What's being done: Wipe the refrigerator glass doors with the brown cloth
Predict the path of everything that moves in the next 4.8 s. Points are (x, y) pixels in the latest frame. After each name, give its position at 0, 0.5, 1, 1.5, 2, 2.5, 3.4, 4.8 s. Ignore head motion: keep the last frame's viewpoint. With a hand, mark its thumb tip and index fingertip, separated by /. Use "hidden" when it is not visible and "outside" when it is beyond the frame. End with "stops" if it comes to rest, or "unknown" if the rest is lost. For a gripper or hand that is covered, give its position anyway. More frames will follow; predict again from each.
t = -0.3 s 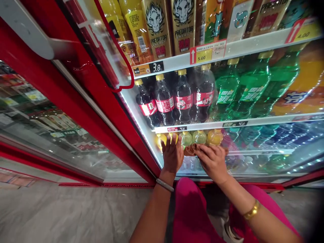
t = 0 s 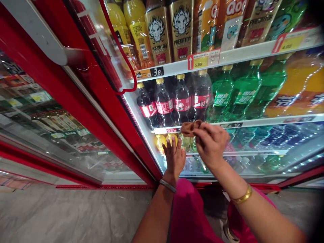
brown cloth: (191, 128) (212, 130) (242, 126) (274, 121) (286, 124) (296, 119) outside outside
left hand: (182, 148)/(180, 138) (203, 148)/(201, 135) (223, 149)/(222, 135) (228, 140)/(233, 128) (232, 138)/(237, 126) (245, 140)/(261, 127) (262, 140)/(280, 126) (300, 138)/(320, 120)
right hand: (197, 136)/(194, 132) (218, 137)/(217, 132) (240, 134)/(245, 129) (265, 128)/(277, 122) (279, 130)/(291, 125) (289, 127)/(301, 121) outside outside

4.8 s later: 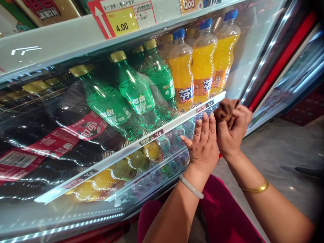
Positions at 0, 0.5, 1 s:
brown cloth: (227, 110) (229, 107) (214, 120)
left hand: (208, 135)/(211, 117) (214, 134)/(214, 115) (188, 151)/(186, 133)
right hand: (220, 120)/(225, 115) (223, 118)/(228, 112) (210, 130)/(217, 122)

